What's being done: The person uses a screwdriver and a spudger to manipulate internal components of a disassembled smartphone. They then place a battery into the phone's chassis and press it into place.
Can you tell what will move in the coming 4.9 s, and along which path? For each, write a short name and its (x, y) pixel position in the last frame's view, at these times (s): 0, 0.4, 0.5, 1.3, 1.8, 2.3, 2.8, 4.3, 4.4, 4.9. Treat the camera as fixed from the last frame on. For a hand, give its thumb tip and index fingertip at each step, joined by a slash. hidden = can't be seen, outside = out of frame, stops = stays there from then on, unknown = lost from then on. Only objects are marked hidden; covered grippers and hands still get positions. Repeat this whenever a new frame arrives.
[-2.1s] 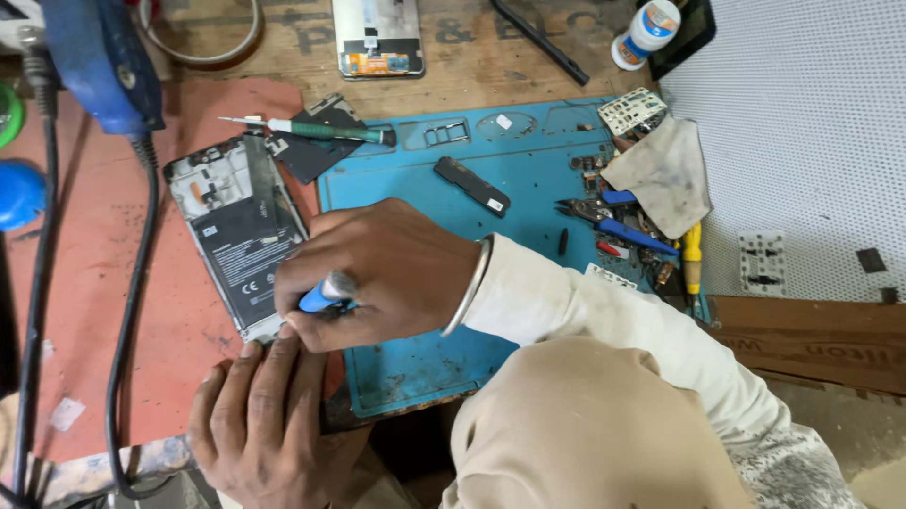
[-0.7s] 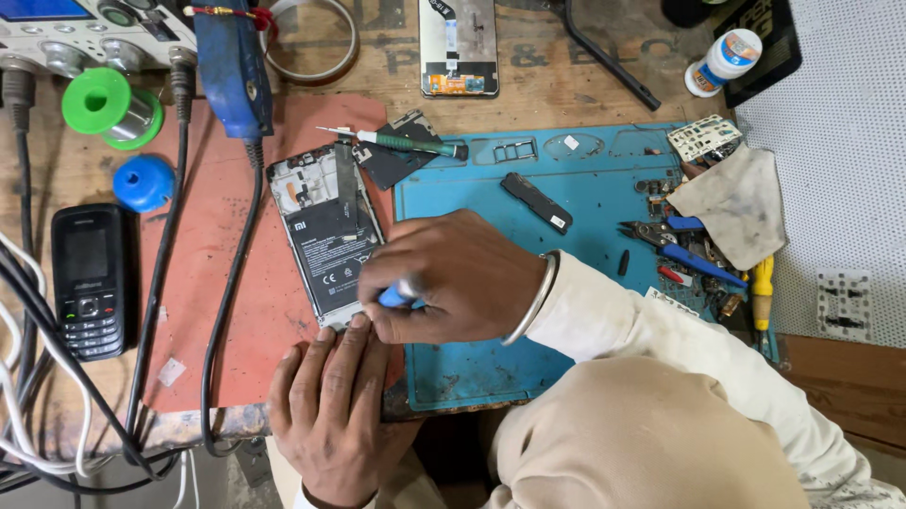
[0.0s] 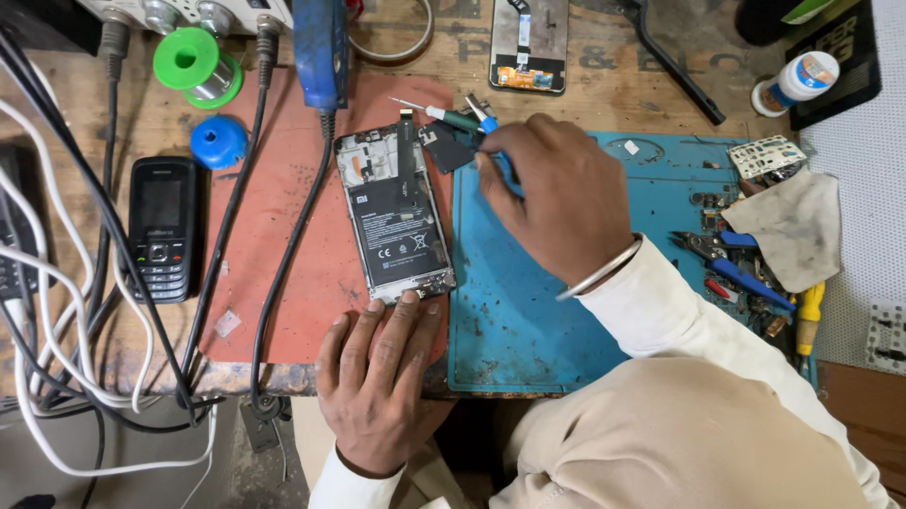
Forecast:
black flex ribbon cable: (408, 160) (408, 160) (413, 169) (442, 236) (427, 242) (435, 231) (435, 235) (422, 228) stops
left hand: (442, 365)/(430, 305) (440, 356)/(433, 300) (437, 356)/(433, 300) (441, 351)/(439, 299) (442, 348)/(440, 302) (438, 346)/(442, 296) (444, 349)/(443, 297) stops
right hand: (476, 167)/(492, 155) (404, 205)/(449, 185) (408, 215)/(448, 185) (444, 261)/(430, 231) (436, 280)/(429, 257) (436, 276)/(431, 253) (437, 276)/(435, 256) (435, 278)/(458, 243) (435, 277)/(453, 229) (436, 223)/(444, 169)

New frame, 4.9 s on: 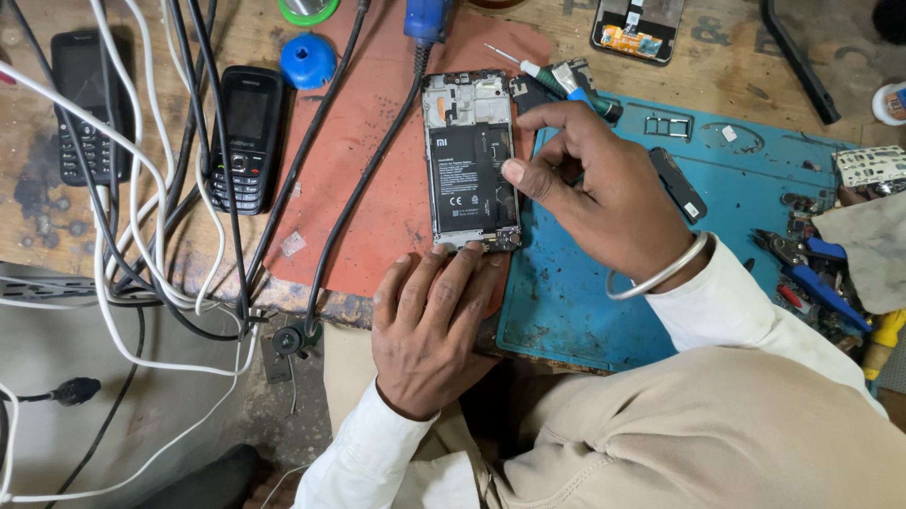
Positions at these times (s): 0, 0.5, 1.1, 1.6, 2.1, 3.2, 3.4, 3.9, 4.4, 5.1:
blue-handled brush tool: (583, 103) (583, 103) (586, 108) (607, 124) (607, 165) stops
left hand: (486, 312)/(490, 250) (471, 319)/(487, 238) (480, 329)/(488, 239) (483, 321)/(480, 245) (483, 325)/(481, 243) (483, 314)/(483, 245) (488, 322)/(484, 248) (547, 278)/(427, 180) (515, 211)/(428, 132) (509, 272)/(378, 180)
right hand: (505, 183)/(521, 129) (586, 95)/(618, 95) (575, 122)/(605, 108) (589, 131)/(611, 96) (588, 138)/(633, 76) (529, 167)/(549, 136) (512, 195)/(527, 162) (606, 86)/(630, 88) (618, 85)/(638, 90) (607, 91)/(628, 96)

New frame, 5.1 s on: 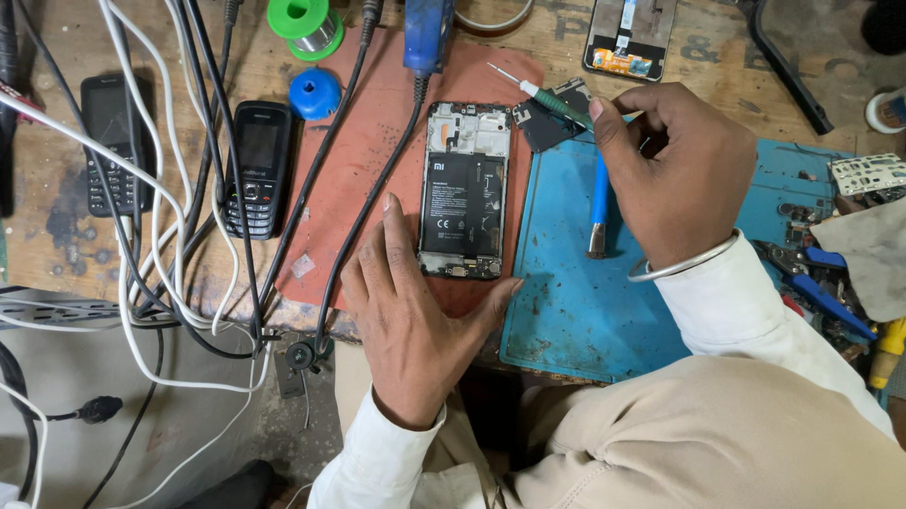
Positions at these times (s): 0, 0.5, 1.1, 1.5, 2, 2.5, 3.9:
black Mi phone battery: (463, 205) (463, 205) (468, 206) (463, 202) (339, 173) stops
smartphone display panel: (630, 31) (630, 31) (630, 31) (630, 31) (630, 31) (630, 31) (465, 141)
left hand: (513, 286)/(383, 201) (518, 235)/(422, 167) (454, 150)/(439, 129) (444, 133)/(429, 127) (288, 90)/(275, 87) (488, 205)/(409, 150) (447, 212)/(423, 161)
right hand: (602, 110)/(622, 114) (582, 123)/(605, 122) (567, 131)/(589, 124) (567, 129)/(589, 125) (591, 117)/(614, 115) (628, 94)/(670, 69) (528, 185)/(530, 190)

